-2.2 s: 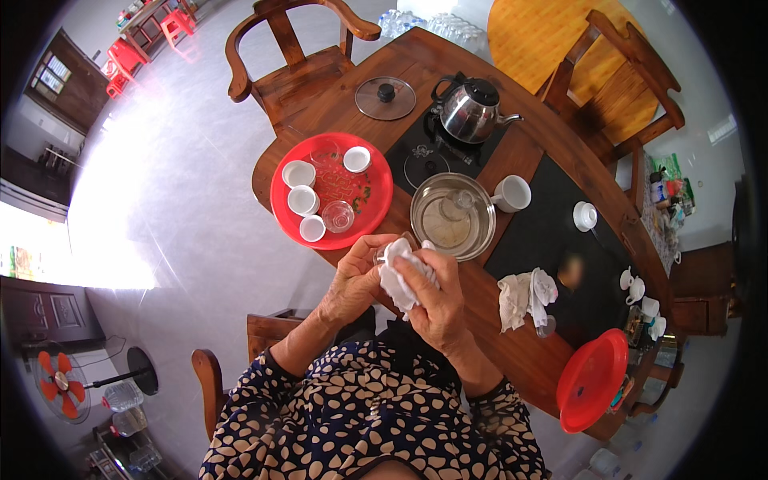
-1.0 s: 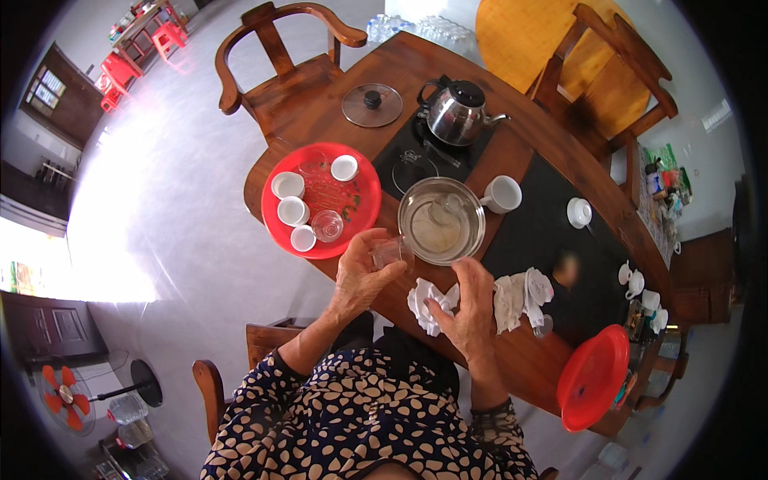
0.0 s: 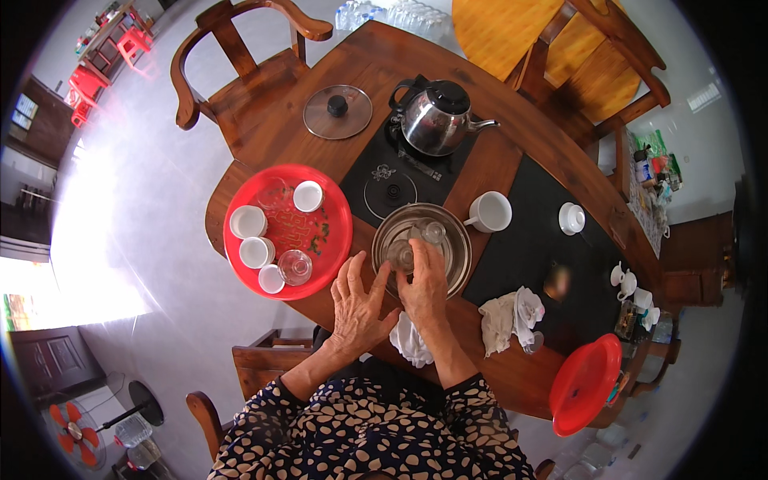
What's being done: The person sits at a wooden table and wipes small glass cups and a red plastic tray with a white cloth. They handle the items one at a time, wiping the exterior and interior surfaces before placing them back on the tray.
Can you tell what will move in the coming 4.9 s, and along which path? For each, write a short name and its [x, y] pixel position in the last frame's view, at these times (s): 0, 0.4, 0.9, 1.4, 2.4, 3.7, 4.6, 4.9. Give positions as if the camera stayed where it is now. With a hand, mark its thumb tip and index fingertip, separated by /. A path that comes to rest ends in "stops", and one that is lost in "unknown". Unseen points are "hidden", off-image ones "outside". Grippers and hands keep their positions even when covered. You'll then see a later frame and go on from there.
white cloth: [409, 342] [409, 342] [409, 342] [409, 342] [409, 342] [399, 323] [301, 325] [314, 345]
small clear glass cup: [294, 266] [294, 266] [294, 266] [294, 266] [308, 280] [304, 286] [313, 319] [318, 318]
left hand: [393, 311]/[388, 264] [399, 311]/[389, 265] [380, 325]/[370, 286] [303, 299]/[289, 280] [289, 287]/[301, 262] [279, 280]/[312, 277] [302, 287]/[322, 280] [324, 305]/[332, 299]
right hand: [400, 269]/[412, 239] [400, 272]/[409, 241] [406, 266]/[413, 235] [310, 287]/[312, 242] [308, 300]/[313, 255] [404, 328]/[408, 308] [311, 340]/[304, 309] [322, 325]/[313, 307]

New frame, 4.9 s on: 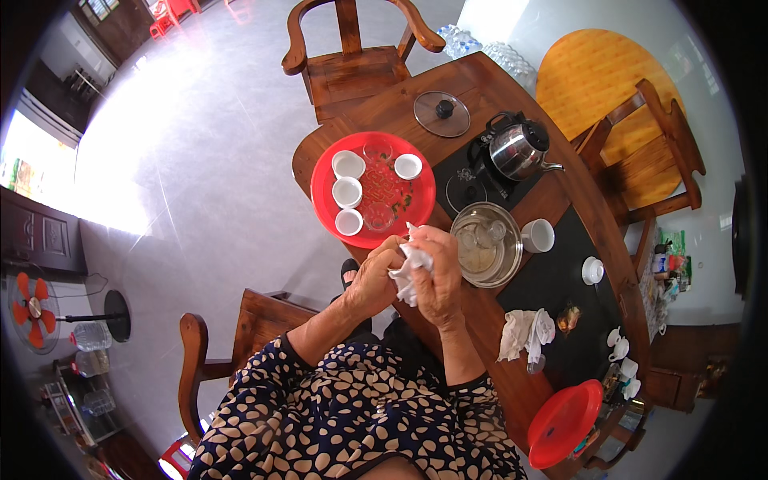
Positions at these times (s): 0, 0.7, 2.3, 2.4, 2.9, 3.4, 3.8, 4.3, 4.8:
white cloth: [410, 269] [424, 266] [440, 256] [449, 251] [457, 246] [442, 254] [454, 220] [427, 239] [424, 238]
small clear glass cup: [393, 263] [406, 262] [412, 251] [418, 246] [419, 235] [419, 224] [420, 214] [397, 206] [398, 219]
left hand: [400, 255]/[409, 252] [396, 260]/[403, 248] [426, 245]/[415, 238] [432, 242]/[423, 237] [447, 268]/[443, 258] [426, 249]/[437, 250] [414, 225]/[423, 232] [383, 205]/[392, 211] [389, 218]/[398, 217]
right hand: [417, 257]/[414, 240] [426, 257]/[424, 239] [439, 253]/[446, 237] [445, 249]/[451, 233] [449, 240]/[446, 232] [428, 263]/[436, 234] [447, 225]/[443, 202] [419, 252]/[429, 220] [418, 247]/[429, 222]

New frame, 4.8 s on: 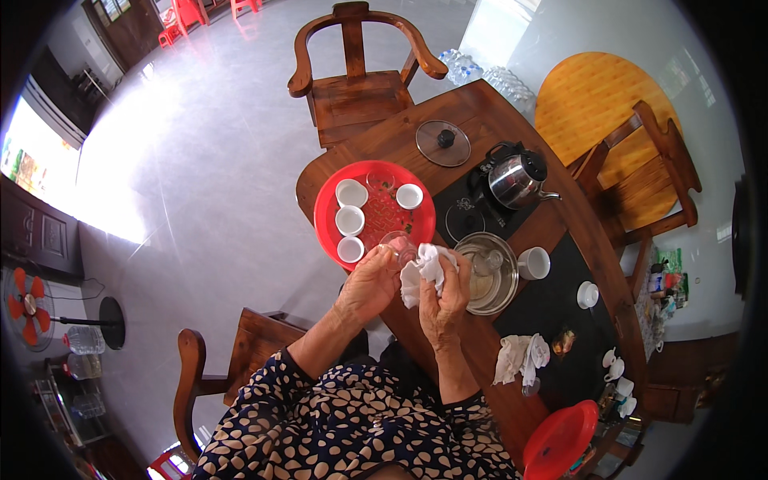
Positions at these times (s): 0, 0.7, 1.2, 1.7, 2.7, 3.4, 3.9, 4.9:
white cloth: [425, 271] [424, 270] [429, 258] [416, 271] [434, 287] [423, 302] [436, 299] [432, 319]
small clear glass cup: [398, 250] [409, 257] [409, 247] hidden hidden hidden [420, 292] [425, 287]
left hand: [390, 249]/[399, 248] [394, 246]/[409, 246] [398, 249]/[405, 251] [408, 263]/[416, 265] [417, 299]/[431, 275] [410, 297]/[421, 303] [425, 303]/[433, 278] [420, 311]/[429, 276]
right hand: [418, 277]/[429, 253] [438, 262]/[419, 247] [428, 264]/[439, 236] [417, 280]/[421, 251] [427, 281]/[429, 262] [417, 302]/[423, 277] [421, 302]/[425, 278] [429, 299]/[416, 296]

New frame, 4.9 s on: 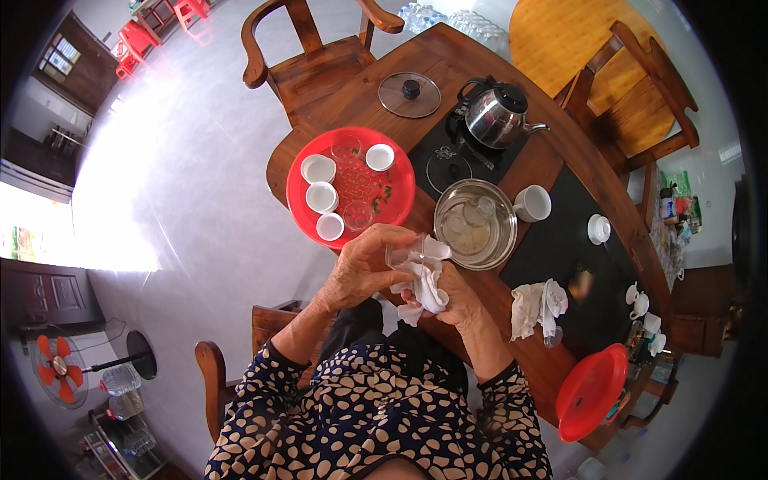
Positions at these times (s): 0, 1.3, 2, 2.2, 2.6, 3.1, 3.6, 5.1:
white cloth: [424, 286] [457, 312] [466, 309] stops
small clear glass cup: [407, 253] [430, 252] [497, 242] [471, 227] [455, 224] [464, 215] stops
small clear glass cup: [358, 216] [358, 216] [358, 216] [358, 216] [358, 216] [358, 216] [358, 216] [400, 151]
left hand: [409, 279]/[411, 240] [418, 258]/[428, 231] [429, 267]/[437, 240] [431, 287]/[443, 256] [425, 292]/[441, 258] [426, 294]/[436, 263] [358, 260]/[350, 239] [400, 248]/[392, 222]
right hand: [416, 265]/[404, 263] [463, 319]/[475, 286] [484, 250]/[512, 226] [463, 240]/[484, 214] [451, 238]/[468, 213] [460, 247]/[481, 224] [369, 247]/[382, 206] [416, 170]/[394, 136]

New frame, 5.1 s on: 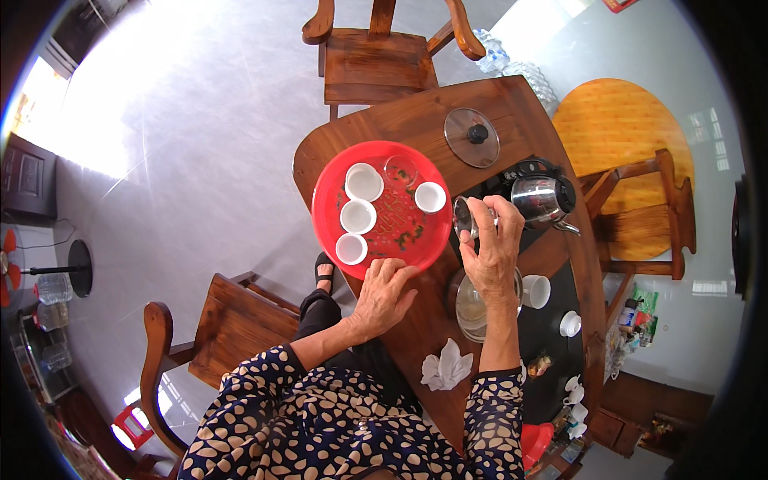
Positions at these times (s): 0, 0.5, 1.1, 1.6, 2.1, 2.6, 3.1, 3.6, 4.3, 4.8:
white cloth: [446, 366] [446, 366] [436, 361] [455, 321] [427, 326] [435, 338] [443, 356] [454, 323] [445, 347] [468, 330]
small clear glass cup: [473, 218] [436, 285] [441, 327] [444, 337] [427, 335] [433, 334] [437, 321] [427, 316] [419, 334] [453, 355]
left hand: [412, 294]/[416, 268] [403, 272]/[433, 270] [418, 304]/[443, 304] [432, 314]/[443, 308] [432, 323]/[437, 315] [428, 311]/[439, 304] [417, 302]/[435, 298] [421, 305]/[437, 302] [424, 315]/[443, 321] [441, 345]/[439, 347]
right hand: [468, 234]/[474, 200] [416, 298]/[448, 267] [428, 372]/[439, 360] [444, 341]/[451, 326] [427, 352]/[422, 332] [433, 349]/[441, 328] [424, 365]/[442, 351] [455, 319]/[461, 303] [441, 338]/[444, 323] [476, 315]/[474, 303]

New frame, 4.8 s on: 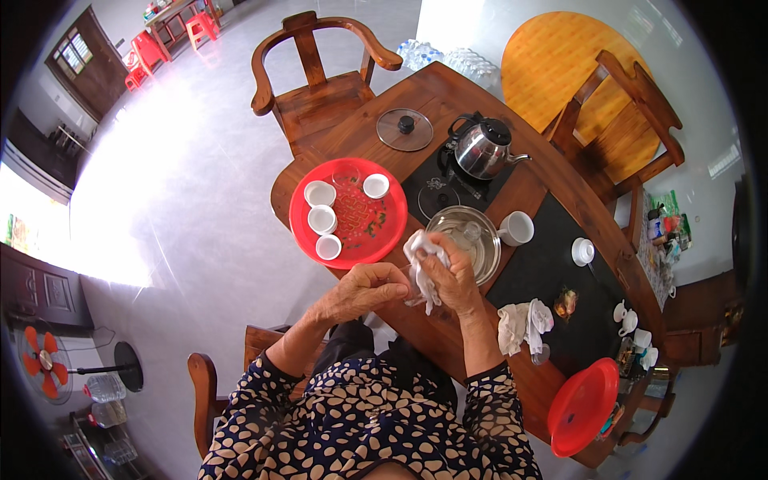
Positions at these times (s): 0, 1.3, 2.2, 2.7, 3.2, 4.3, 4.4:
white cloth: [424, 265] [423, 270] [418, 266] [412, 255] [402, 281] [435, 266] [440, 263]
small clear glass cup: [412, 287] [410, 285] [398, 259] [392, 245] [396, 247] [398, 270] [397, 269]
left hand: [404, 286]/[409, 292] [403, 298]/[409, 296] [395, 285]/[402, 290] [377, 258]/[397, 245] [375, 253]/[401, 248] [390, 255]/[408, 246] [388, 254]/[407, 245]
right hand: [424, 250]/[421, 242] [417, 270]/[412, 251] [413, 266]/[412, 247] [419, 255]/[417, 231] [408, 284]/[414, 258] [443, 255]/[446, 241] [448, 254]/[452, 239]

